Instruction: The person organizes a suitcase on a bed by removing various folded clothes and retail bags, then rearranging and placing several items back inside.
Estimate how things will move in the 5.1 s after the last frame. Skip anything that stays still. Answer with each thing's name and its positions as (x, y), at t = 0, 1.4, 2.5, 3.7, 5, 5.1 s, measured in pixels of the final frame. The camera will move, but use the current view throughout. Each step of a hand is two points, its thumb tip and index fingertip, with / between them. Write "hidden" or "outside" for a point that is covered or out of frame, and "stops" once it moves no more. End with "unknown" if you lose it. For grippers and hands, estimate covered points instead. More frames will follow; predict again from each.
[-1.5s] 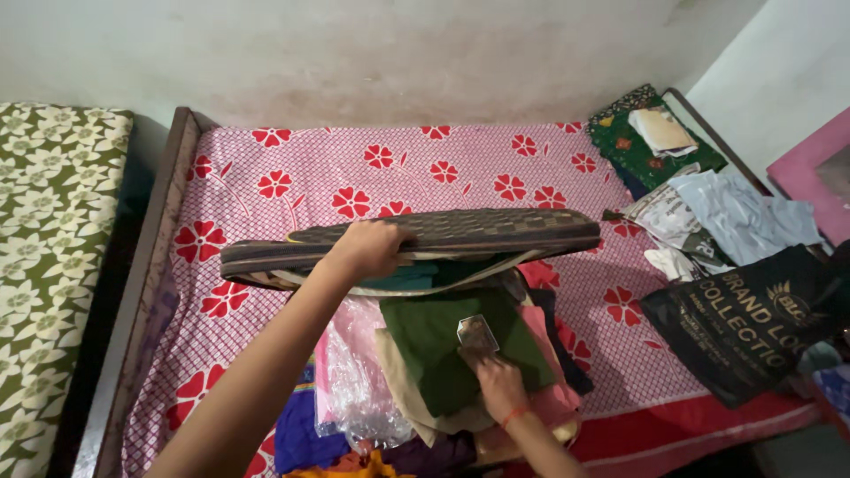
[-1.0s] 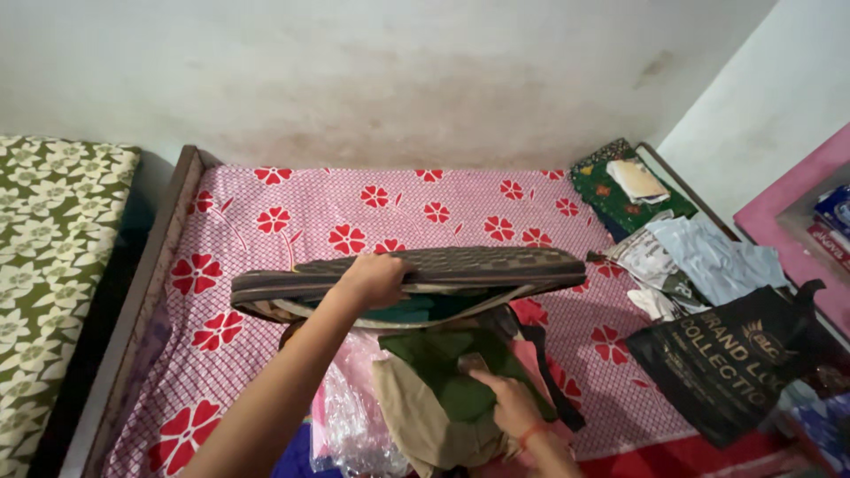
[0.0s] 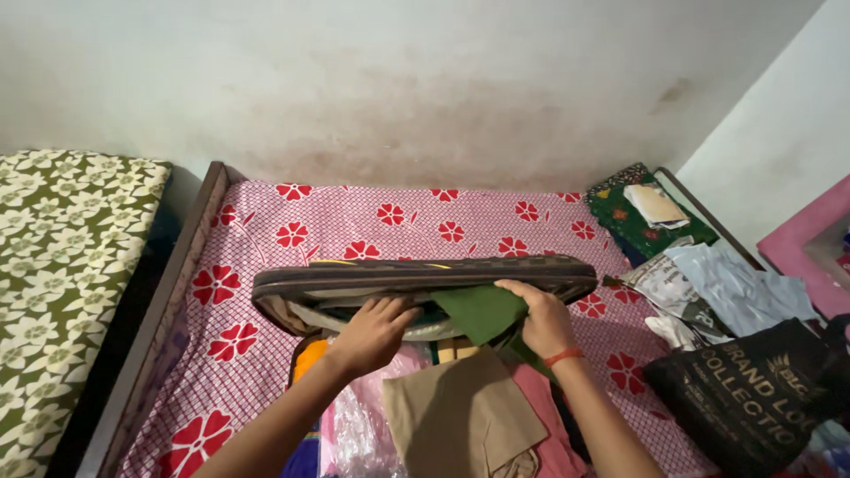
brown checkered suitcase: (425, 279) (423, 281) (431, 294) (428, 321) (430, 301) (427, 300)
dark green folded cloth: (481, 313) (372, 320) hidden hidden hidden hidden
beige folded cloth: (461, 416) (461, 416) (461, 416) (461, 416) (494, 435) (493, 430)
left hand: (399, 333)/(418, 307) (362, 321)/(359, 306) (325, 313)/(327, 298) (354, 323)/(343, 293) (433, 315)/(435, 328) (434, 314)/(435, 328)
right hand: (522, 308)/(498, 282) (404, 302)/(390, 267) (363, 294)/(359, 280) (444, 324)/(444, 297) (493, 460)/(487, 442) (488, 448)/(483, 434)

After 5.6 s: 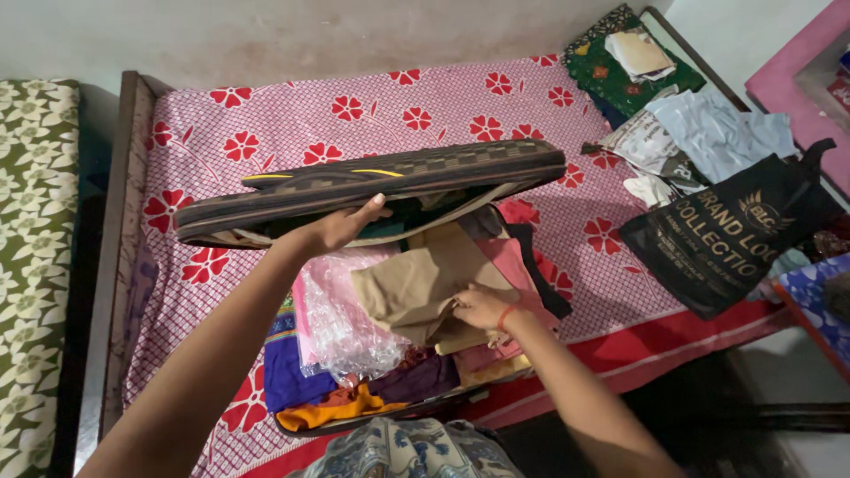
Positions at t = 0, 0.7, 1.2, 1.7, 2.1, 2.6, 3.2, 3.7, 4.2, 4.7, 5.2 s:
brown checkered suitcase: (375, 186) (374, 181) (372, 182) (371, 182) (373, 183) (369, 181) (367, 183) (361, 176) (362, 171) (358, 179) (372, 207)
beige folded cloth: (422, 285) (422, 294) (421, 297) (422, 287) (416, 285) (419, 302) (418, 290) (424, 275) (369, 238) (395, 223) hidden
left hand: (380, 198)/(386, 215) (377, 193)/(384, 207) (376, 196)/(379, 191) (379, 196)/(379, 192) (381, 197)/(385, 196) (378, 192)/(379, 196) (379, 193)/(382, 191) (374, 185)/(380, 185) (371, 179)/(376, 177) (371, 190)/(375, 183) (393, 210)/(383, 191)
right hand: (457, 313)/(454, 306) (461, 326)/(445, 297) (460, 324)/(456, 306) (461, 316)/(452, 303) (460, 301)/(455, 294) (459, 323)/(451, 306) (483, 297)/(452, 281) (495, 253)/(467, 232) (431, 211)/(411, 205) (436, 191)/(434, 174) (435, 204)/(437, 196)

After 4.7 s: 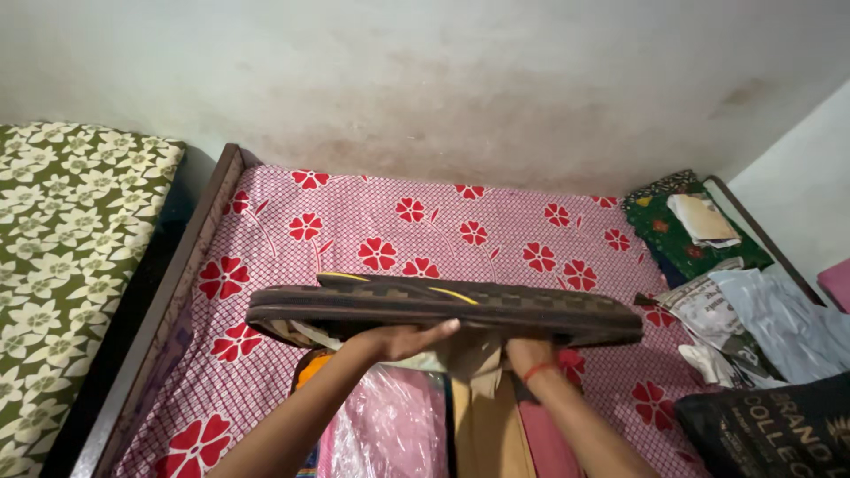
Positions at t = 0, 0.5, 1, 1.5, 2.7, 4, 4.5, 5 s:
brown checkered suitcase: (444, 308) (446, 334) (438, 328) (437, 338) (439, 331) (440, 328) (443, 325) (445, 320)
left hand: (458, 327)/(456, 312) (470, 345)/(459, 318) (477, 348)/(467, 320) (473, 352)/(463, 320) (484, 351)/(489, 355) (488, 347)/(487, 349) (404, 364)/(409, 340) (328, 339)/(335, 319)
right hand: (505, 322)/(506, 303) (499, 332)/(502, 323) (532, 322)/(535, 315) (540, 318)/(544, 311) (513, 336)/(522, 318) (469, 339)/(475, 309) (447, 346)/(449, 310) (400, 346)/(396, 303)

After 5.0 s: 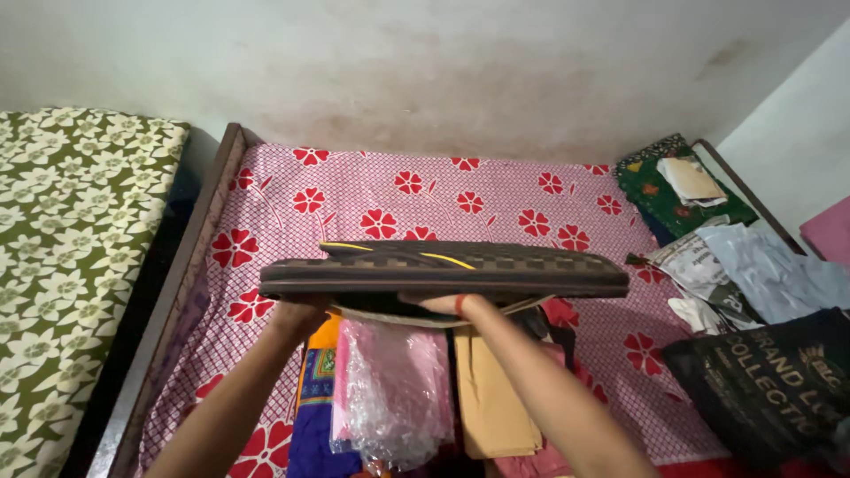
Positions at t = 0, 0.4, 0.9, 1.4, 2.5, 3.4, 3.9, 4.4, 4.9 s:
brown checkered suitcase: (442, 274) (449, 295) (461, 301) (444, 305) (444, 301) (455, 295) (450, 276) (451, 268) (445, 256)
mustard yellow folded cloth: (493, 396) (493, 396) (493, 396) (493, 396) (493, 396) (494, 388) (493, 382) (496, 390) (533, 399)
left hand: (334, 295)/(339, 276) (338, 296)/(340, 286) (352, 311)/(352, 290) (328, 317)/(336, 299) (384, 349)/(393, 312) (483, 325)/(478, 313) (465, 276)/(463, 276) (459, 277)/(449, 264) (452, 260)/(445, 258)
right hand: (402, 298)/(396, 259) (394, 302)/(397, 264) (394, 304)/(401, 266) (407, 313)/(416, 272) (492, 355)/(520, 344) (505, 380)/(518, 381) (508, 388)/(515, 386) (499, 385)/(495, 382) (543, 410)/(533, 391)

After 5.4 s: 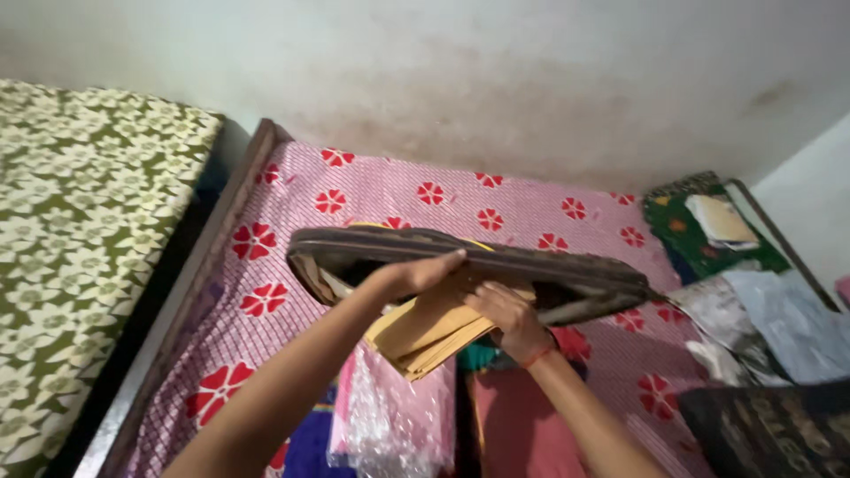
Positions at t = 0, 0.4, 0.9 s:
mustard yellow folded cloth: (438, 325) (497, 299) (494, 304)
right hand: (498, 314)/(475, 297) (512, 278)/(518, 267) (511, 279)/(520, 264)

